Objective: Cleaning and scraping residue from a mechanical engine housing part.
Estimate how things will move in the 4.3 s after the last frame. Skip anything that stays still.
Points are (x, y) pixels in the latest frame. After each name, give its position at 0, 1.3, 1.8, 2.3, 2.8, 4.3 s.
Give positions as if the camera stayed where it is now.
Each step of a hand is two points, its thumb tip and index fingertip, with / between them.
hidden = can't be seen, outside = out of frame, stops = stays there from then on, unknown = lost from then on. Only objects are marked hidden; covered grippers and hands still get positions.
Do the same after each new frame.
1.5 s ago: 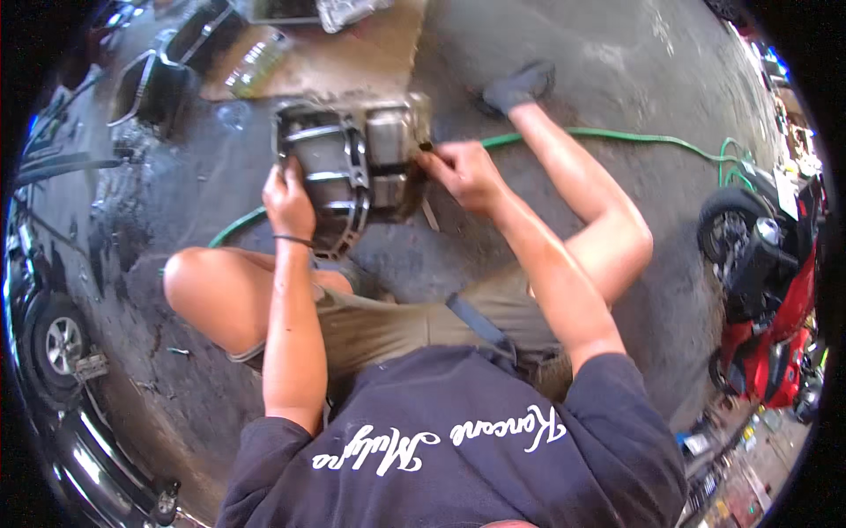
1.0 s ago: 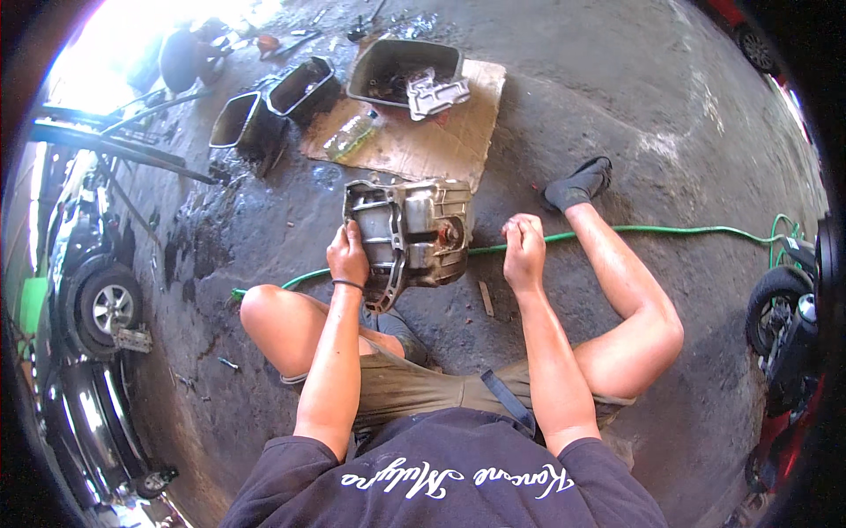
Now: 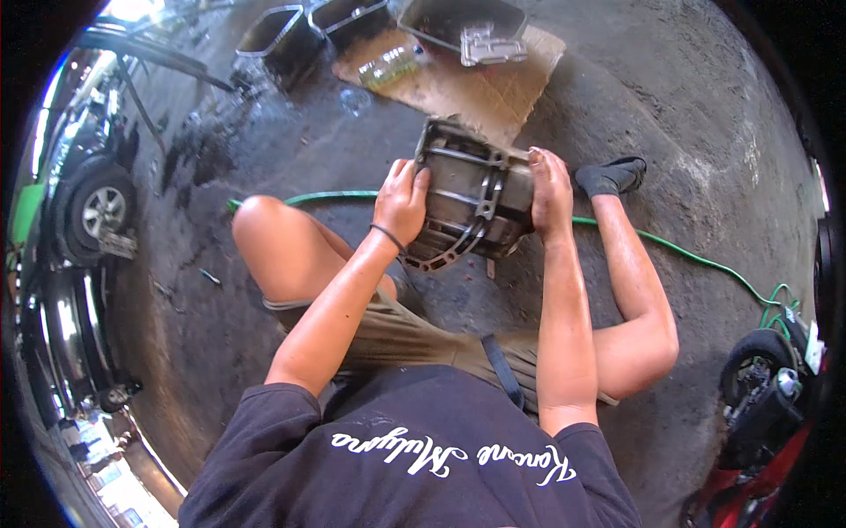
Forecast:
metal engine oil pan housing: (471, 194) (526, 208) (429, 174) (427, 158) (452, 177) (515, 199)
threaded metal drain plug: hidden hidden hidden (426, 174) hidden (469, 187)
left hand: (428, 170)/(424, 170) (399, 190)/(398, 184) (442, 194)/(423, 166) (396, 176)/(391, 154) (391, 181)/(385, 162) (475, 193)/(462, 199)
right hand: (534, 159)/(537, 153) (588, 159)/(565, 152) (480, 114)/(490, 127) (494, 110)/(481, 130) (525, 114)/(516, 126) (541, 178)/(587, 188)

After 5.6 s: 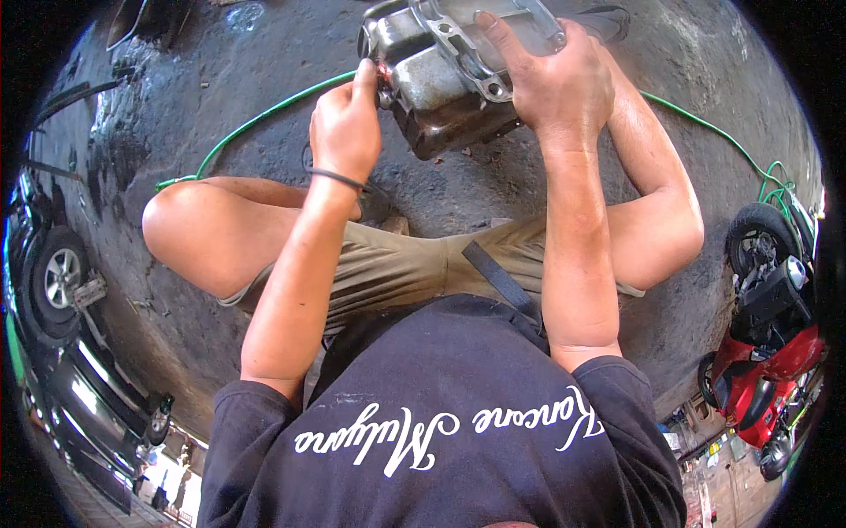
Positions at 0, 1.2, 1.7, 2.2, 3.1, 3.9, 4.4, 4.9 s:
metal engine oil pan housing: (452, 71) (501, 62) (496, 62) (479, 72) (475, 73) (479, 65) (477, 63) (467, 71)
threaded metal drain plug: (378, 75) (419, 61) (407, 65) (401, 69) (405, 66) (360, 76) (367, 121) (403, 139)
left hand: (368, 70)/(373, 95) (415, 69)/(412, 49) (408, 65)/(395, 63) (396, 70)/(390, 74) (394, 58)/(385, 67) (337, 76)/(356, 86) (342, 144)/(356, 108) (384, 155)/(385, 115)
right hand: (471, 28)/(552, 27) (542, 40)/(583, 38) (548, 29)/(575, 22) (539, 28)/(553, 17) (528, 8)/(565, 34) (550, 31)/(563, 14) (525, 37)/(577, 40) (504, 59)/(569, 55)

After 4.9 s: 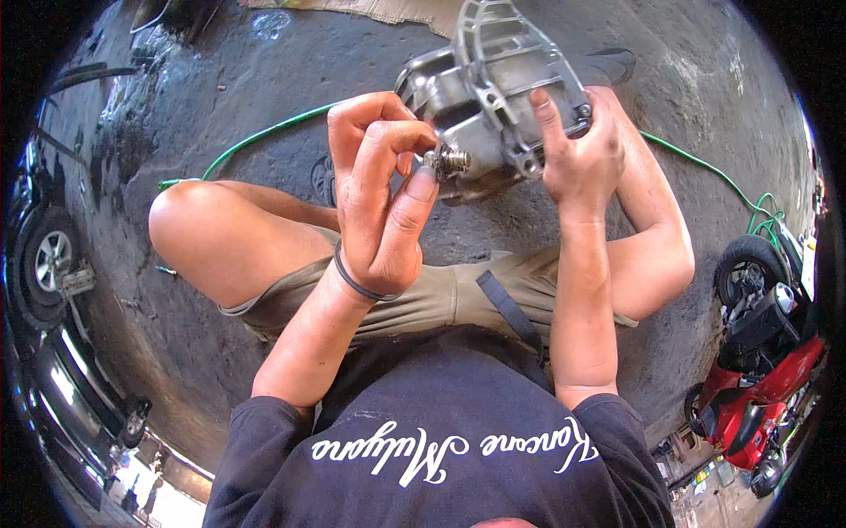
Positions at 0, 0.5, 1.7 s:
metal engine oil pan housing: (492, 106) (475, 151) (480, 162)
threaded metal drain plug: (447, 161) (492, 118) (477, 124)
left hand: (427, 174)/(432, 136) (473, 131)/(476, 106) (465, 131)/(461, 113)
right hand: (529, 98)/(584, 98) (492, 167)/(545, 138) (587, 133)/(608, 133)

